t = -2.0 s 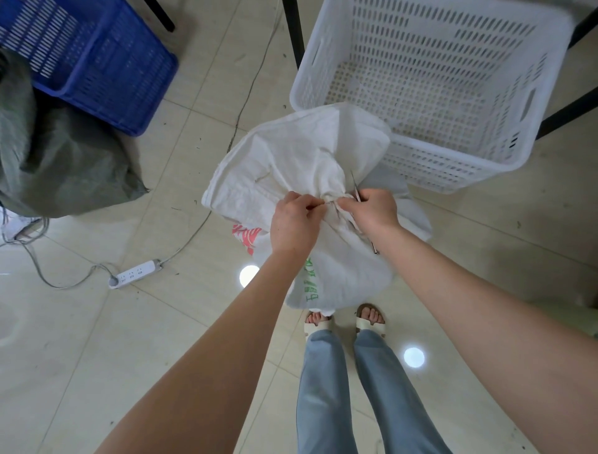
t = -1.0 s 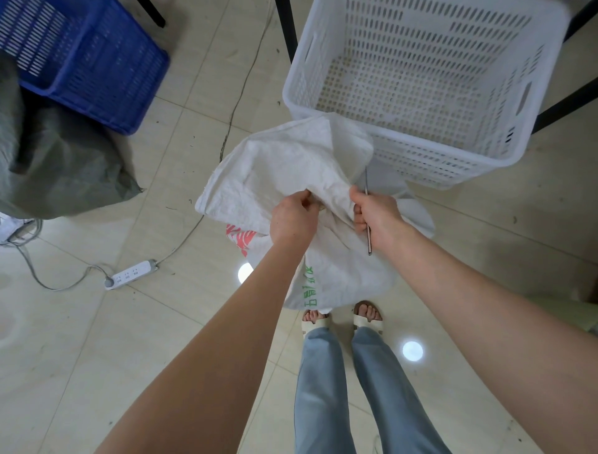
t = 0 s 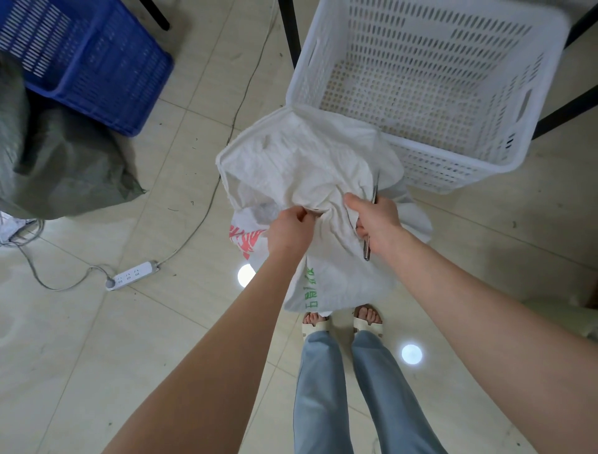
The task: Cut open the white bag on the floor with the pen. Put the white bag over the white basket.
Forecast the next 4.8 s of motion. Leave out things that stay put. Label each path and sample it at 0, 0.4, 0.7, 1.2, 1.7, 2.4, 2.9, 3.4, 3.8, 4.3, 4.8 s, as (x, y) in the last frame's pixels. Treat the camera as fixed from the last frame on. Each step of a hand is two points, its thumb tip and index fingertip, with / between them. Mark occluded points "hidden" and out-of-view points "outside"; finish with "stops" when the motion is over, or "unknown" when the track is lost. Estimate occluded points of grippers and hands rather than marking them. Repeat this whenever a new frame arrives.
white woven sack: (322, 208) (322, 207) (319, 202) (317, 205) (323, 215) (306, 214) stops
silver pen-like cutter: (371, 217) (364, 219) (367, 224) (361, 225) (390, 255) (597, 329) outside outside outside (562, 259) (498, 257)
piece of tie string: (314, 213) (308, 212) hidden hidden hidden (435, 220) (549, 332) (499, 325) (462, 319) stops
left hand: (310, 213)/(315, 219) (319, 216)/(312, 207) (319, 218)/(320, 216) (308, 221)/(307, 225) (312, 206)/(318, 209) (565, 282)/(580, 276) outside outside outside (514, 272)/(517, 274) (488, 229)/(509, 234)
right hand: (344, 197)/(357, 203) (329, 209)/(344, 203) (332, 212)/(347, 208) (330, 208)/(345, 207) (387, 211)/(376, 216) (594, 300)/(596, 301) outside outside outside (569, 263)/(537, 241) (487, 243)/(475, 247)

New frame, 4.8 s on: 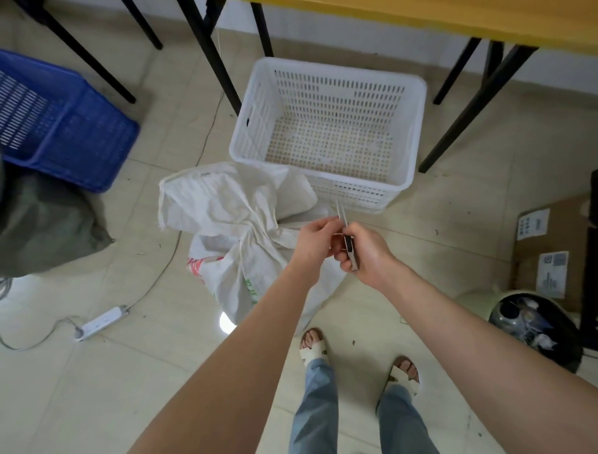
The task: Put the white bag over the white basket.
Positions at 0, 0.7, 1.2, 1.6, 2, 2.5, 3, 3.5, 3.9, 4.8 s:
white woven sack: (252, 239) (252, 239) (252, 239) (261, 238) (277, 206) (290, 200) (303, 206) (306, 212) (301, 214) (315, 234)
silver pen-like cutter: (349, 242) (317, 232) (324, 217) (269, 216) (295, 202) (323, 169) (337, 195) (368, 175) (324, 199) (360, 170)
left hand: (338, 224)/(349, 225) (312, 224)/(322, 225) (270, 223)/(257, 222) (244, 213)/(244, 218) (258, 192)/(257, 182) (287, 160)/(259, 148) (291, 212)/(286, 218) (289, 152)/(287, 153) (299, 147)/(299, 154) (317, 180)/(321, 151)
right hand: (343, 234)/(332, 236) (323, 244)/(311, 245) (306, 230)/(313, 236) (246, 215)/(253, 218) (267, 220)/(280, 195) (294, 169)/(299, 168) (324, 170)/(330, 173) (339, 182)/(364, 172) (318, 206)/(324, 211) (355, 173)/(357, 176)

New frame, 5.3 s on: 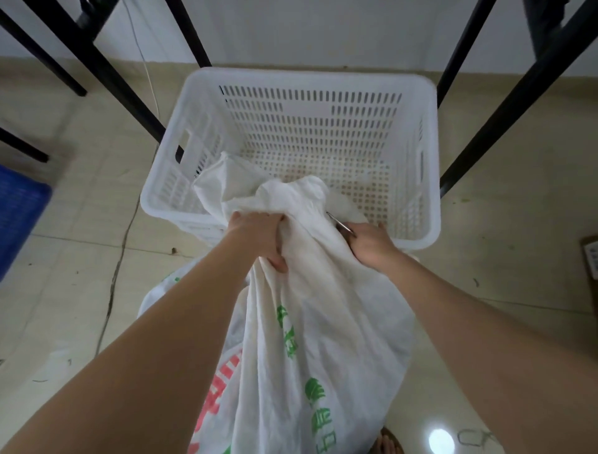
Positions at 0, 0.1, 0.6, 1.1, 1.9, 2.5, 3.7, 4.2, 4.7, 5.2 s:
white woven sack: (308, 323) (310, 329) (309, 435) outside outside hidden hidden hidden hidden hidden
silver pen-like cutter: (342, 226) (344, 234) (380, 319) outside outside hidden hidden hidden hidden hidden
white plastic basket: (294, 157) (296, 167) (309, 249) (287, 242) stops
left hand: (288, 273)/(282, 219) (287, 281)/(282, 227) (291, 383)/(283, 315) outside outside unknown
right hand: (343, 223)/(333, 227) (343, 234)/(334, 239) (374, 318)/(359, 318) outside outside unknown

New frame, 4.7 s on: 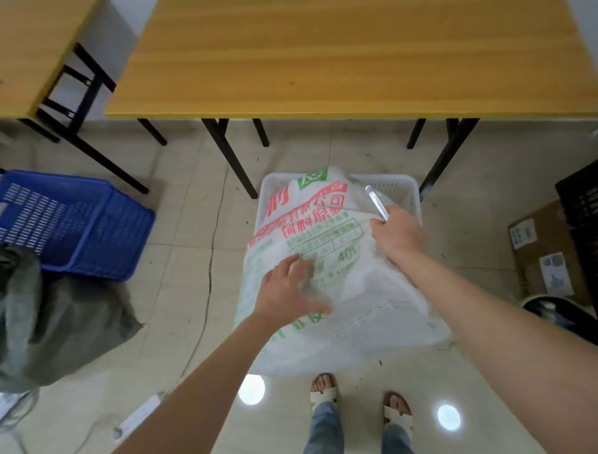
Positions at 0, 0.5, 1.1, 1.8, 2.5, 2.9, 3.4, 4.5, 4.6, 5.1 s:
white woven sack: (332, 271) (337, 273) (340, 264) (338, 230) (336, 206) (325, 218) (351, 255) (325, 246) (330, 248) (347, 258)
silver pen-like cutter: (377, 204) (332, 233) (383, 205) (424, 165) (380, 176) hidden hidden (367, 208) (372, 205) (395, 211)
left hand: (329, 308)/(308, 259) (318, 259)/(315, 260) (306, 308)/(278, 276) (254, 205)/(262, 208) (291, 183)/(293, 187) (289, 243)/(284, 239) (295, 248)/(289, 242) (292, 199)/(283, 189) (301, 212)/(291, 180) (294, 234)/(285, 227)
right hand: (379, 216)/(381, 216) (323, 259)/(337, 240) (358, 230)/(363, 229) (402, 184)/(410, 187) (379, 194)/(387, 160) (379, 235)/(388, 229) (413, 246)/(425, 236) (383, 215)/(378, 208) (385, 211)/(379, 208) (422, 229)/(416, 227)

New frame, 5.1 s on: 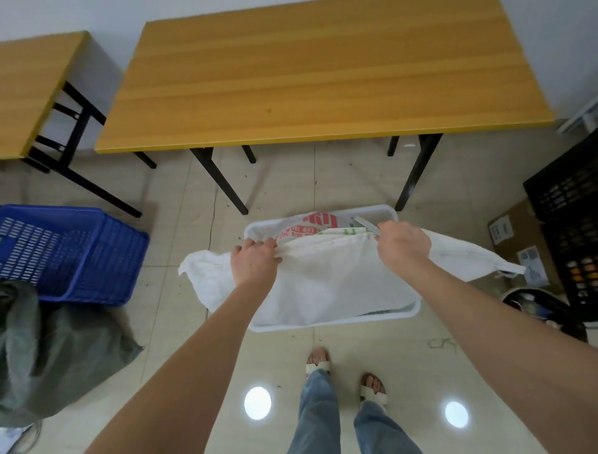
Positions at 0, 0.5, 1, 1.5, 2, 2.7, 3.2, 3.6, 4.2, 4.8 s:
white woven sack: (327, 271) (339, 283) (342, 286) (340, 279) (324, 263) (326, 247) (321, 260) (325, 277) (331, 278) (333, 279)
silver pen-like cutter: (367, 226) (380, 250) (390, 232) (411, 182) (424, 131) (375, 118) (346, 191) (344, 228) (380, 183) (387, 176)
left hand: (278, 254)/(269, 247) (279, 261)/(277, 261) (256, 247)/(261, 253) (238, 202)/(245, 209) (216, 166)/(222, 173) (247, 181)/(241, 198) (291, 224)/(275, 182) (279, 224)/(280, 222) (257, 203)/(254, 212) (263, 194)/(231, 215)
right hand: (392, 240)/(387, 238) (403, 257)/(398, 252) (419, 239)/(406, 238) (425, 189)/(427, 206) (434, 144)/(432, 164) (371, 153)/(381, 102) (344, 205)/(361, 214) (347, 249)/(354, 218) (384, 179)/(403, 206) (387, 196)/(392, 155)

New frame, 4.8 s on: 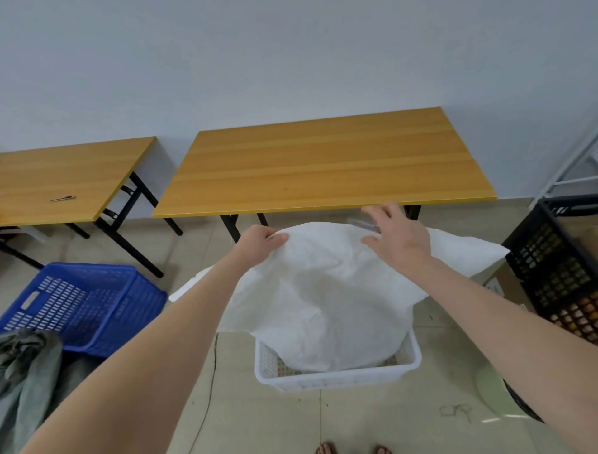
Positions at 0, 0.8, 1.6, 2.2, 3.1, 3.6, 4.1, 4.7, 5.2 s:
white woven sack: (332, 292) (330, 296) (329, 292) (324, 299) (331, 295) (329, 284) (329, 280) (330, 297) (335, 290)
silver pen-like cutter: (364, 225) (362, 239) (372, 222) (349, 256) (365, 241) (371, 209) (375, 192) (363, 217) (366, 240)
left hand: (286, 235)/(267, 245) (278, 245)/(273, 247) (276, 228)/(269, 233) (275, 245)/(270, 254) (281, 245)/(277, 249) (274, 228)/(267, 229) (270, 227)/(259, 234) (283, 268)/(278, 272) (298, 275)/(283, 236)
right hand: (365, 236)/(367, 212) (368, 240)/(380, 252) (369, 231)/(385, 242) (351, 259)/(367, 267) (366, 238)/(375, 239) (366, 214)/(378, 217) (362, 204)/(380, 212) (359, 228)/(369, 217) (372, 244)/(380, 247)

